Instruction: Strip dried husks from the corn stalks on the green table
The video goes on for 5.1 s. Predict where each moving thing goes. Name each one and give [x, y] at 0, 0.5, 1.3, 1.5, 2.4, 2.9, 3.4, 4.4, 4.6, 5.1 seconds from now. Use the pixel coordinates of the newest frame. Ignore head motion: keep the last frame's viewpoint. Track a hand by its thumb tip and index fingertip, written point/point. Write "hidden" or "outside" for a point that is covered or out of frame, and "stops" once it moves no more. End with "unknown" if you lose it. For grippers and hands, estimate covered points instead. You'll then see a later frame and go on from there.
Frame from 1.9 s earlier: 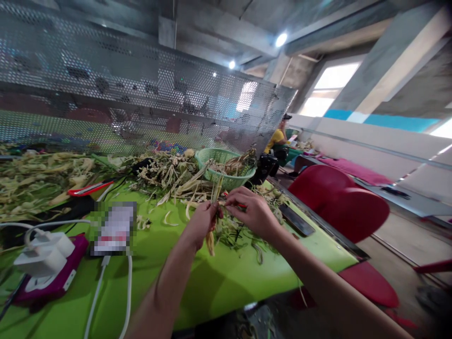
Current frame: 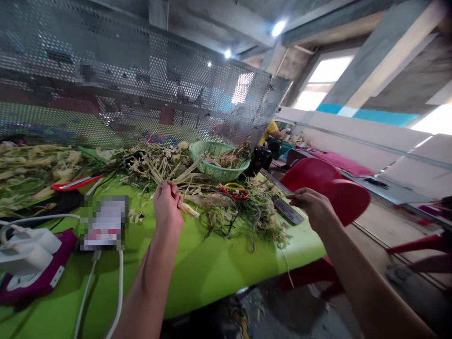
bunch of dried corn stalks with husks: [169, 195] [167, 193] [189, 194] [191, 193] [196, 198] [199, 200] [201, 204] [205, 197] [198, 197] [186, 195]
long thin husk strip: [261, 196] [277, 189] hidden hidden hidden [210, 185] [220, 188] [243, 171] [248, 174] [258, 168]
pile of green husk scraps: [246, 217] [246, 217] [253, 217] [266, 209] [282, 206] stops
left hand: [170, 180]/[170, 186] [170, 181]/[170, 187] [197, 186]/[196, 193] [198, 186]/[197, 193] [205, 191]/[201, 199] [208, 192]/[207, 201] [209, 201]/[210, 210] [211, 195]/[212, 204] [206, 194]/[205, 203] [189, 184]/[189, 193]
right hand: [296, 195]/[296, 196] [306, 185]/[304, 189] [213, 261]/[201, 232] [234, 237]/[227, 213] [209, 197]/[211, 198] [214, 181]/[214, 184] [228, 184]/[227, 187] [257, 176]/[255, 180] [264, 173]/[262, 176] [283, 156]/[277, 162]

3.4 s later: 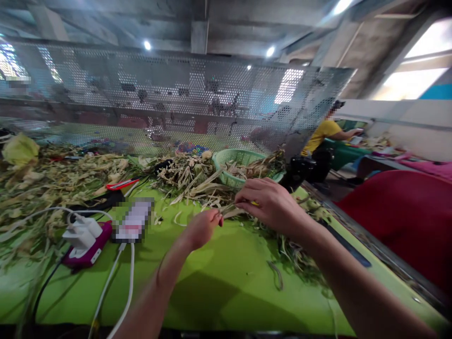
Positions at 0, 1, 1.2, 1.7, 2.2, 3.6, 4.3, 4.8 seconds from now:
bunch of dried corn stalks with husks: [212, 218] [210, 213] [205, 211] [192, 208] [213, 217] [211, 228] [180, 197] [190, 195]
long thin husk strip: [230, 204] [263, 188] [272, 191] [289, 184] [224, 236] [235, 242] [210, 227] [211, 222]
left hand: [221, 216]/[221, 226] [216, 211]/[218, 221] [212, 210]/[212, 218] [195, 197]/[196, 206] [221, 211]/[218, 220] [214, 232]/[216, 241] [184, 192]/[185, 196] [195, 198]/[198, 200]
right hand: [239, 202]/[238, 205] [280, 195]/[281, 200] [292, 192]/[292, 195] [324, 172]/[317, 179] [228, 220]/[215, 192] [221, 217]/[220, 219] [240, 226]/[239, 221] [245, 198]/[240, 185]

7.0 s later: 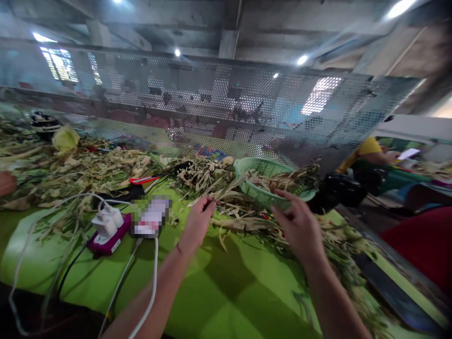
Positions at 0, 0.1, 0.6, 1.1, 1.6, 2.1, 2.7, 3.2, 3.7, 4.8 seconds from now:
bunch of dried corn stalks with husks: [211, 201] [216, 206] [222, 219] [234, 225] [197, 197] [217, 202] [226, 218] [227, 219] [232, 229] [231, 230]
long thin husk strip: [222, 236] [224, 238] [227, 224] [246, 236] [223, 257] [225, 249] [234, 264] [235, 265] [236, 268] [237, 269]
left hand: [216, 202]/[218, 204] [221, 207]/[224, 207] [225, 216]/[230, 219] [236, 227]/[243, 229] [204, 193]/[204, 192] [221, 205]/[222, 205] [226, 216]/[231, 214] [232, 220]/[239, 212] [231, 219]/[230, 223] [238, 228]/[241, 226]
right hand: [274, 207]/[278, 193] [248, 217]/[246, 200] [232, 224]/[227, 225] [249, 222]/[248, 227] [249, 236]/[248, 238] [250, 220]/[247, 202] [235, 214]/[235, 221] [240, 213]/[239, 221] [241, 219]/[243, 227] [240, 226]/[238, 231]

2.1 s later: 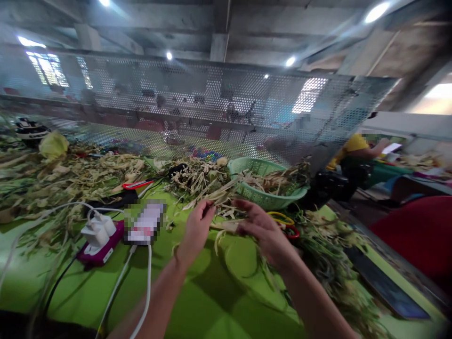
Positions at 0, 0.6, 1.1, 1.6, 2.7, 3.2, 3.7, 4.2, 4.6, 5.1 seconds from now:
bunch of dried corn stalks with husks: [211, 204] [220, 220] [221, 221] [227, 231] [226, 232] [224, 233] [225, 232] [224, 232] [232, 242] [226, 235]
long thin husk strip: [220, 252] [230, 267] [230, 268] [232, 271] [232, 271] [234, 274] [235, 274] [235, 275] [242, 275] [242, 275]
left hand: [215, 207]/[216, 208] [221, 218]/[225, 216] [227, 222]/[233, 214] [225, 221]/[224, 225] [232, 230]/[236, 227] [230, 228]/[232, 229] [225, 225]/[225, 223] [227, 230]/[226, 225] [222, 227]/[229, 223] [223, 225]/[231, 221]
right hand: [244, 221]/[240, 203] [229, 216]/[230, 222] [233, 214]/[233, 222] [235, 221]/[237, 228] [234, 227]/[232, 233] [239, 224]/[233, 215] [237, 224]/[234, 223] [234, 228]/[229, 224] [234, 230]/[228, 226] [230, 225]/[232, 224]

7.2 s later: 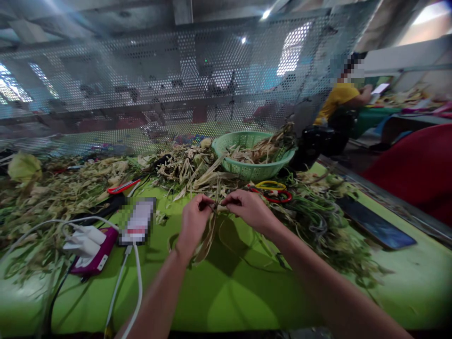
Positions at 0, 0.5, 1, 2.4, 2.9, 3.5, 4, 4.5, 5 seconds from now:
long thin husk strip: [231, 248] [231, 246] [239, 249] [212, 282] [209, 285] [223, 278] [226, 280] stops
right hand: [230, 206]/[223, 206] [229, 194]/[232, 198] [230, 191]/[233, 192] [223, 196]/[225, 199] [210, 211]/[212, 211] [214, 207]/[215, 207] [212, 212]/[213, 212] [218, 208]/[213, 203] [220, 207]/[216, 207]

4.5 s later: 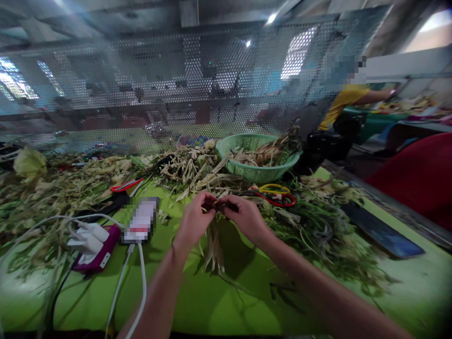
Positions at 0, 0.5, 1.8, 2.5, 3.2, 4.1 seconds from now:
bunch of dried corn stalks with husks: [215, 220] [216, 221] [217, 222] [208, 213] [209, 214] [216, 210]
left hand: [213, 210]/[216, 202] [214, 211]/[215, 203] [218, 211]/[218, 206] [200, 203]/[201, 202] [196, 206]/[202, 208] [206, 202]/[208, 206]
right hand: [222, 209]/[217, 205] [224, 209]/[220, 209] [224, 209]/[220, 210] [222, 199]/[222, 200] [229, 192]/[234, 198] [239, 184]/[242, 190]

